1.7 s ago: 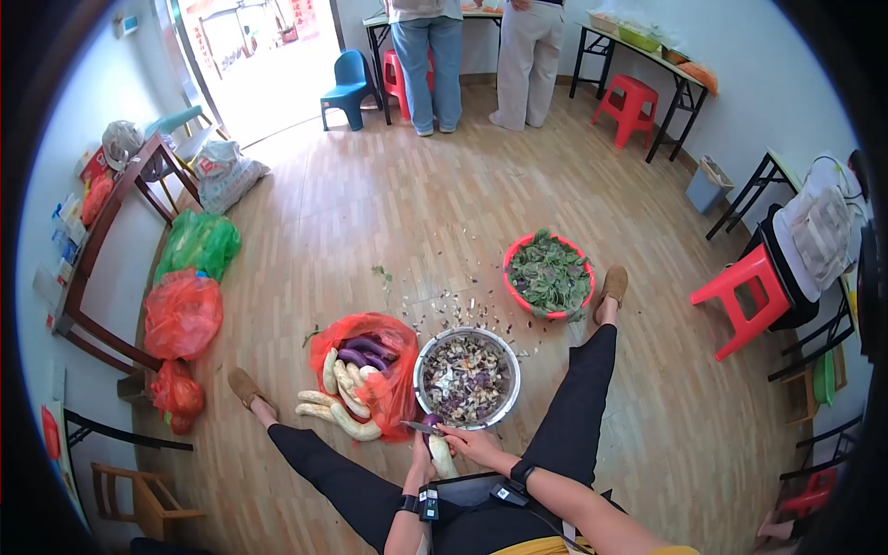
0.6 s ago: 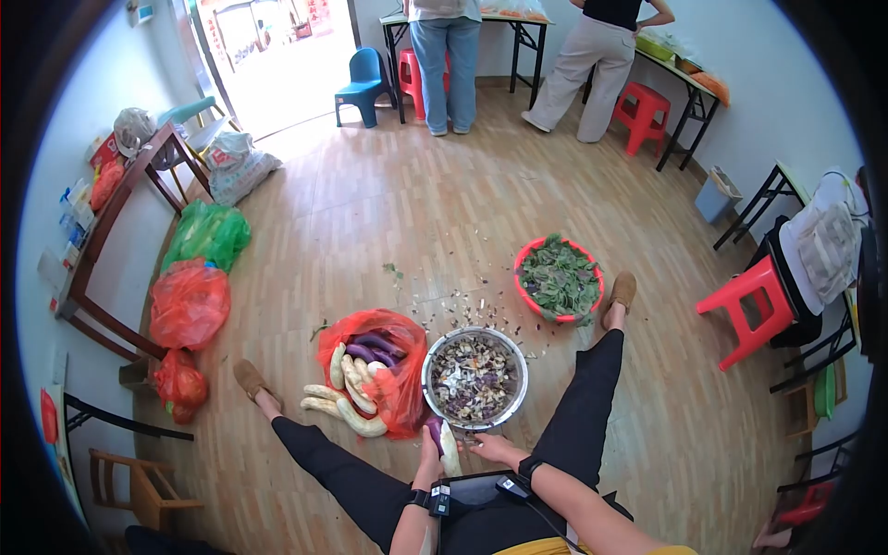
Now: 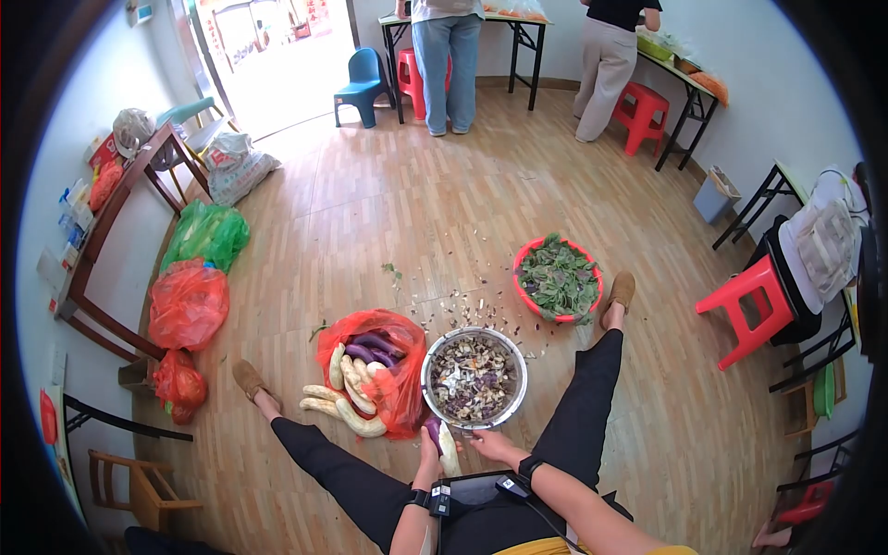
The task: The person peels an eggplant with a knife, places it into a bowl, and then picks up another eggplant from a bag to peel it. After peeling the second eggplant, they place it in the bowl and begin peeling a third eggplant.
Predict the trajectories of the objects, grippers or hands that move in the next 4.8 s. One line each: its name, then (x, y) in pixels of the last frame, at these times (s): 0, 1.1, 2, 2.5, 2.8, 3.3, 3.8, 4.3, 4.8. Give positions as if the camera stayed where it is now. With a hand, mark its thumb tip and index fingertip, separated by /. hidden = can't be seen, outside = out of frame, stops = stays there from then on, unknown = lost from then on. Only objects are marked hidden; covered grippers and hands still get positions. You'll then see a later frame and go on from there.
small knife: (463, 434) (434, 430) (435, 433) (449, 416) (438, 436) (433, 441) stops
left hand: (420, 427)/(449, 432) (430, 422)/(457, 434) (432, 422)/(458, 439) (444, 423)/(465, 437) (430, 426)/(453, 434) stops
right hand: (469, 443)/(471, 431) (460, 441)/(450, 428) (462, 442)/(452, 424) (469, 428)/(461, 414) (461, 444)/(452, 428) (457, 449)/(447, 433) stops

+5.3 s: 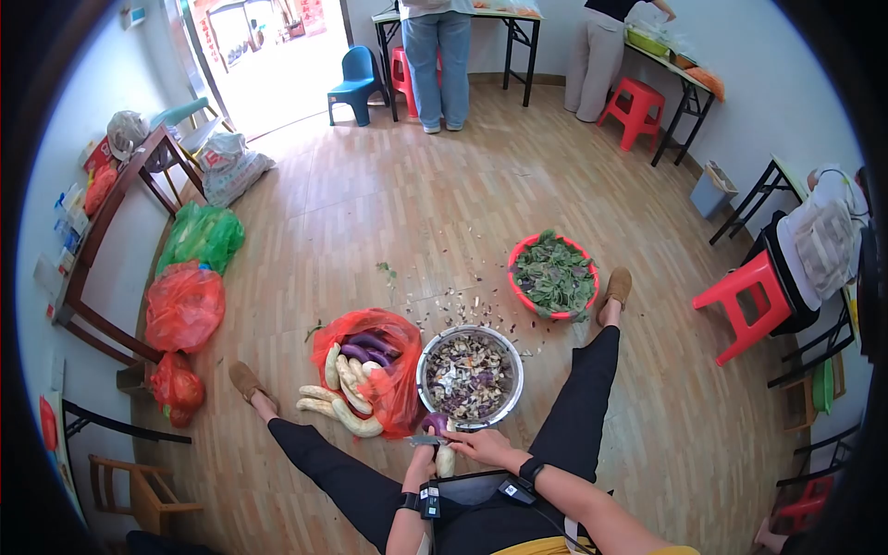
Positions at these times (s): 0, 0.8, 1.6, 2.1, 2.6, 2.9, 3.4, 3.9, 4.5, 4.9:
small knife: (430, 440) (430, 434) (434, 434) (433, 438) (432, 443) (431, 440) (434, 435) (435, 432) (436, 425) (439, 422)

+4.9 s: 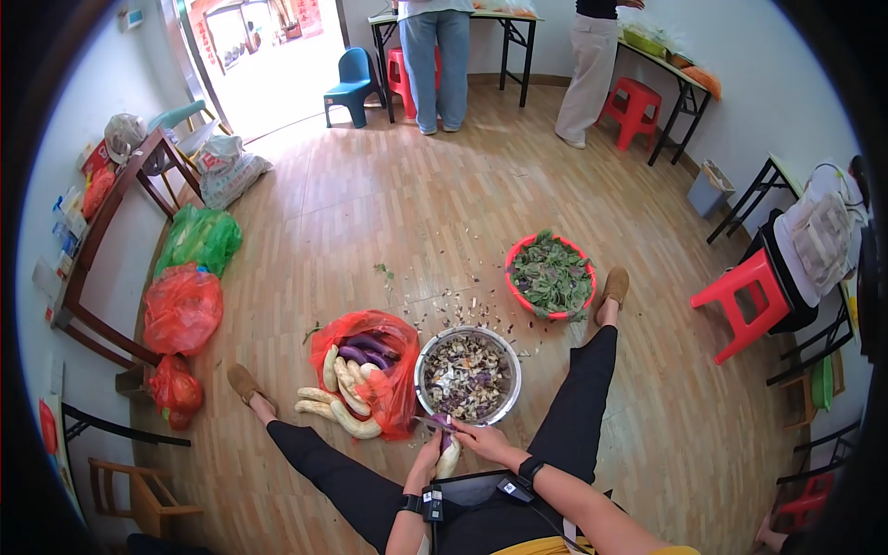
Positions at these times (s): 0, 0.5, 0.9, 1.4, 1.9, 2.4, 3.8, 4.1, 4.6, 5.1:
small knife: (437, 423) (438, 420) (439, 421) (439, 420) (461, 416) (439, 419) stops
right hand: (457, 437)/(452, 422) (458, 431)/(452, 418) (459, 431)/(455, 418) (459, 433)/(456, 422) (472, 420)/(472, 416) (460, 434)/(456, 419) stops

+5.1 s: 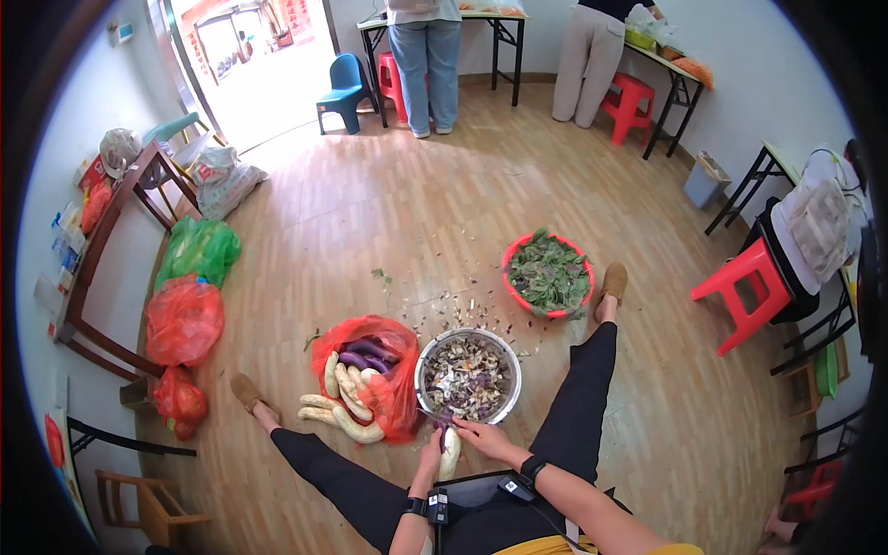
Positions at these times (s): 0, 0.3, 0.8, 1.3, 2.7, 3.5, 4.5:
small knife: (440, 418) (441, 418) (461, 415) (444, 415) stops
right hand: (461, 433)/(456, 421) (461, 430)/(455, 416) (472, 419)/(466, 419) (462, 432)/(456, 419) stops

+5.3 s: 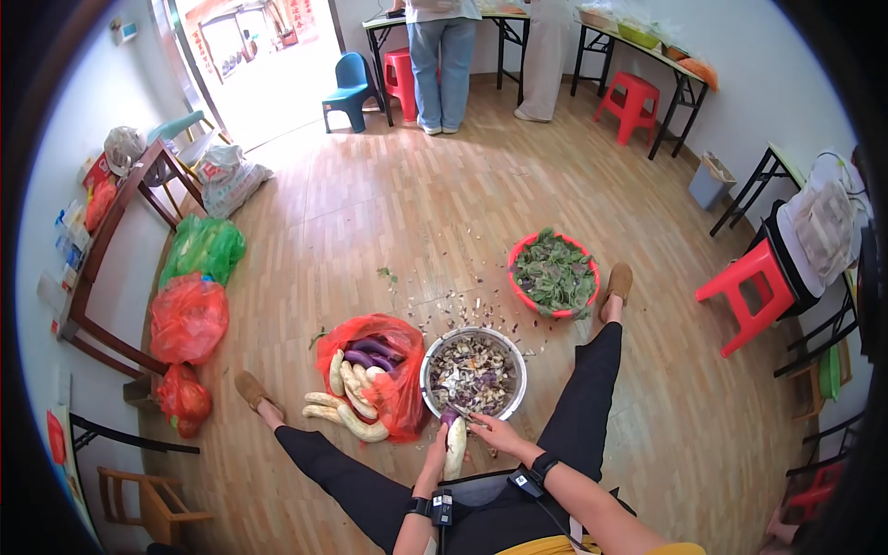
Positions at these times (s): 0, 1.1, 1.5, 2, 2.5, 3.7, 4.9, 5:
partly peeled purple eggplant: (455, 438) (456, 428) (467, 422) (474, 414) (469, 420) (455, 424) stops
small knife: (461, 412) (468, 412) (479, 401) (489, 400) (486, 397) (446, 429) stops
left hand: (442, 426)/(462, 440) (456, 433)/(453, 421) (469, 438)/(455, 421) (449, 429)/(461, 422) (464, 441)/(465, 428) (466, 455)/(460, 439) stops
right hand: (472, 428)/(473, 416) (468, 428)/(472, 416) (476, 420)/(487, 408) (478, 417)/(489, 403) (479, 417)/(487, 400) (466, 441)/(456, 428) stops

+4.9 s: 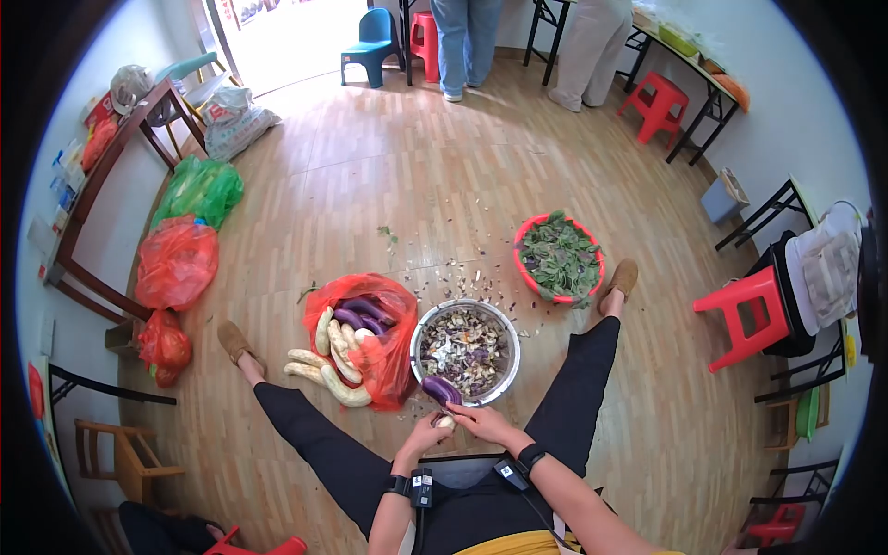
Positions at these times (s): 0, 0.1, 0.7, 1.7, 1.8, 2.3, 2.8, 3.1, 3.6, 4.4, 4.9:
partly peeled purple eggplant: (447, 401) (447, 401) (449, 403) (441, 405) (441, 406) (446, 410) (451, 399) (458, 389) (464, 385) (457, 404) (439, 406)
small knife: (437, 405) (438, 404) (439, 400) (436, 396) (433, 397) (445, 387) (463, 381) (465, 373) (468, 367) (493, 379) hidden
left hand: (452, 432)/(449, 418) (452, 433)/(451, 418) (455, 435)/(447, 411) (447, 431)/(442, 409) (447, 431)/(443, 412) (452, 427)/(453, 418) (451, 419)/(450, 409) (457, 411)/(457, 400) (464, 403)/(463, 397) (458, 417)/(457, 412) (450, 411)/(454, 408)
right hand: (457, 419)/(450, 403) (458, 419)/(451, 404) (459, 415)/(455, 400) (457, 410)/(451, 397) (456, 410)/(451, 398) (459, 400)/(453, 396) (475, 393)/(475, 379) (478, 389)/(472, 379) (478, 383)/(472, 378) (492, 396)/(500, 387) (489, 419)/(486, 408)

